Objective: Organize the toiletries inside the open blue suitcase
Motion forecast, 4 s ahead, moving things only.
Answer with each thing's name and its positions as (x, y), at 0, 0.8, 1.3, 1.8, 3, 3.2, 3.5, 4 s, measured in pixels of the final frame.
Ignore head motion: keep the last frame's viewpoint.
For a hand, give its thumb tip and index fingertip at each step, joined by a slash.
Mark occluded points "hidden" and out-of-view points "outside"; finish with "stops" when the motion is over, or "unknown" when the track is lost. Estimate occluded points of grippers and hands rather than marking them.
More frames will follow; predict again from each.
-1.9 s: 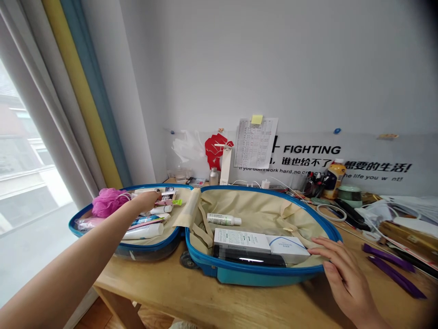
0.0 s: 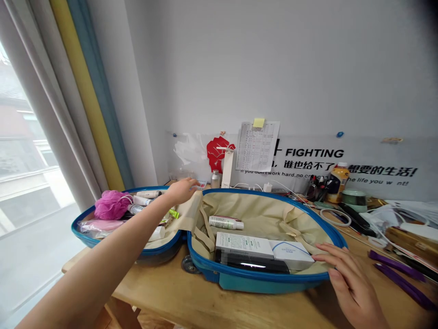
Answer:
lime green toothbrush: (174, 213) (171, 210) (190, 184) hidden (227, 216) stops
second lime green toothbrush: hidden hidden hidden hidden hidden hidden (153, 224) (208, 197)
left hand: (196, 187)/(199, 186) (162, 208)/(164, 207) (180, 187)/(182, 186) unknown

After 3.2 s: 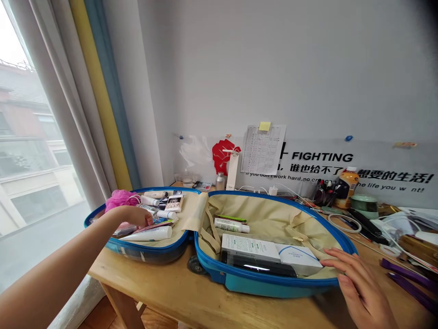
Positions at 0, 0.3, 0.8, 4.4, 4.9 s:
second lime green toothbrush: hidden (161, 223) (214, 199) (237, 218) (237, 218)
left hand: (143, 229)/(149, 227) (144, 230)/(146, 226) (201, 194)/(199, 194) (232, 277)/(250, 281) unknown
right hand: (337, 275)/(322, 265) (337, 275)/(322, 265) (338, 275)/(323, 265) (340, 282)/(328, 255) unknown

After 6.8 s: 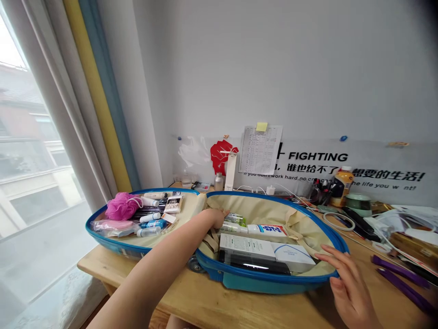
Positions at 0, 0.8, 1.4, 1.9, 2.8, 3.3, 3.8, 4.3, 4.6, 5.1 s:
small white bottle: (151, 218) (152, 216) (227, 221) (228, 226) (225, 230) stops
small blue bottle: (153, 224) (153, 224) (153, 224) (153, 224) (153, 224) (156, 224) (174, 212) (204, 193) (261, 229) (262, 238)
left hand: (228, 223)/(229, 214) (157, 217)/(154, 214) (218, 224)/(221, 217) (219, 232)/(224, 227) (199, 200)/(204, 197) (155, 227)/(152, 225) unknown

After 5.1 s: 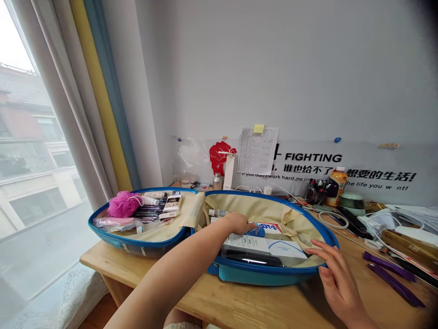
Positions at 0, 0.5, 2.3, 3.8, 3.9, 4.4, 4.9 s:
small flat packet: (168, 215) (168, 215) (168, 215) (168, 215) (168, 215) (171, 215) (219, 194)
left hand: (257, 228)/(245, 228) (248, 216)/(246, 214) unknown

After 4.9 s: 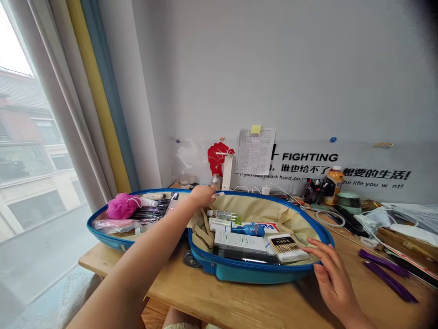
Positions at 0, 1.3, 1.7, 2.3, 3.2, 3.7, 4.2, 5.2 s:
small flat packet: (217, 195) (224, 212) stops
small clear bottle with white cap: (141, 229) hidden (146, 228) (206, 200) (223, 223) (219, 221) stops
white cosmetic tube: (149, 202) (149, 202) (149, 202) (149, 202) (149, 202) (149, 202) (152, 199) (220, 202)
left hand: (215, 198)/(212, 192) (206, 196)/(204, 198) (159, 221)/(157, 216) (206, 204)/(203, 198) (222, 225)/(221, 220) (212, 201)/(210, 193) (158, 206)/(156, 200) (210, 195)/(210, 194)

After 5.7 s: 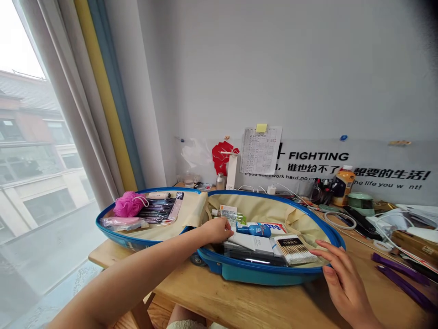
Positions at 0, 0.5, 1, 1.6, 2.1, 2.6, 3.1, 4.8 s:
beige cosmetic tube: (158, 195) (162, 193) (165, 192) (169, 183) (240, 215) (239, 228) stops
left hand: (232, 234)/(229, 231) (181, 195)/(178, 188) (171, 199)/(170, 194) (170, 183)/(172, 180) (231, 204)/(227, 206) (231, 222)/(227, 222) (204, 205)/(210, 204) (176, 215)/(173, 210)

